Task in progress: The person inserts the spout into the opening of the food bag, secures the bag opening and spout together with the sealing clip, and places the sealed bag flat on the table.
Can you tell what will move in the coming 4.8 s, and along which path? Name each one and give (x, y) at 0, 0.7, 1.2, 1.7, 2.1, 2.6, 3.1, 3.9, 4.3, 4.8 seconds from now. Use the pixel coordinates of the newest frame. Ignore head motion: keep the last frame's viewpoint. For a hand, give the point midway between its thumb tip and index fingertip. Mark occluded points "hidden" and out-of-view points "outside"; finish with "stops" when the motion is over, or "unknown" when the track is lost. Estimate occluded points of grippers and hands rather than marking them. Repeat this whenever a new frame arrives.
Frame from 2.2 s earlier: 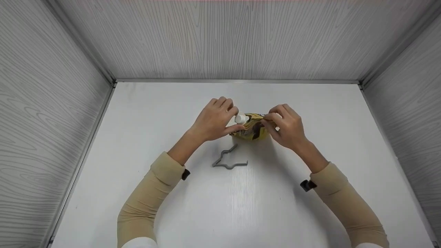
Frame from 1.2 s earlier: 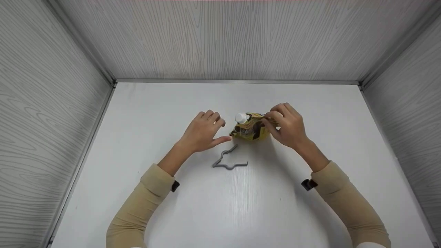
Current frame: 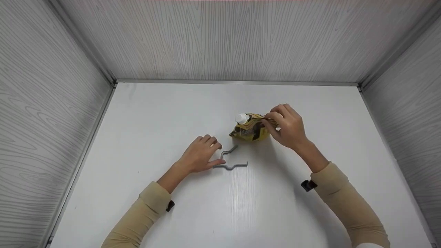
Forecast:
left hand: (220, 151) (222, 161) (222, 165) (220, 166) (219, 164) (217, 163) (216, 162) stops

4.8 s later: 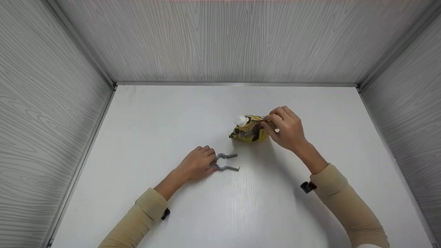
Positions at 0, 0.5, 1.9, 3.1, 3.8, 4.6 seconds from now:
gray sealing clip: (221, 162) (221, 161) (217, 147) (218, 134) (223, 129) (229, 126)
left hand: (213, 161) (213, 161) (210, 149) (210, 136) (214, 131) (222, 129)

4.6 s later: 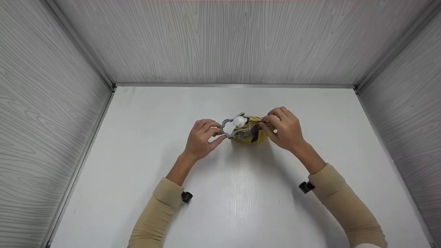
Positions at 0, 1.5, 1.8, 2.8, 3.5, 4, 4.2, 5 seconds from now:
gray sealing clip: (229, 127) (235, 125) (235, 125) (241, 124) stops
left hand: (221, 130) (226, 126) (227, 126) (231, 125) stops
right hand: (260, 118) (257, 119) (256, 118) (253, 116) stops

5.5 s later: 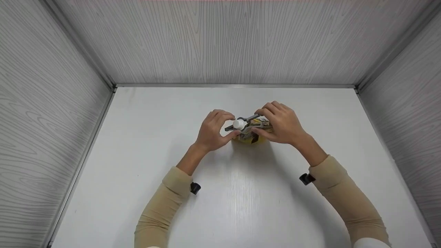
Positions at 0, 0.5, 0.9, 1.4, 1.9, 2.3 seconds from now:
left hand: (235, 121) (236, 120) (237, 120) (237, 120) (240, 122) (245, 122)

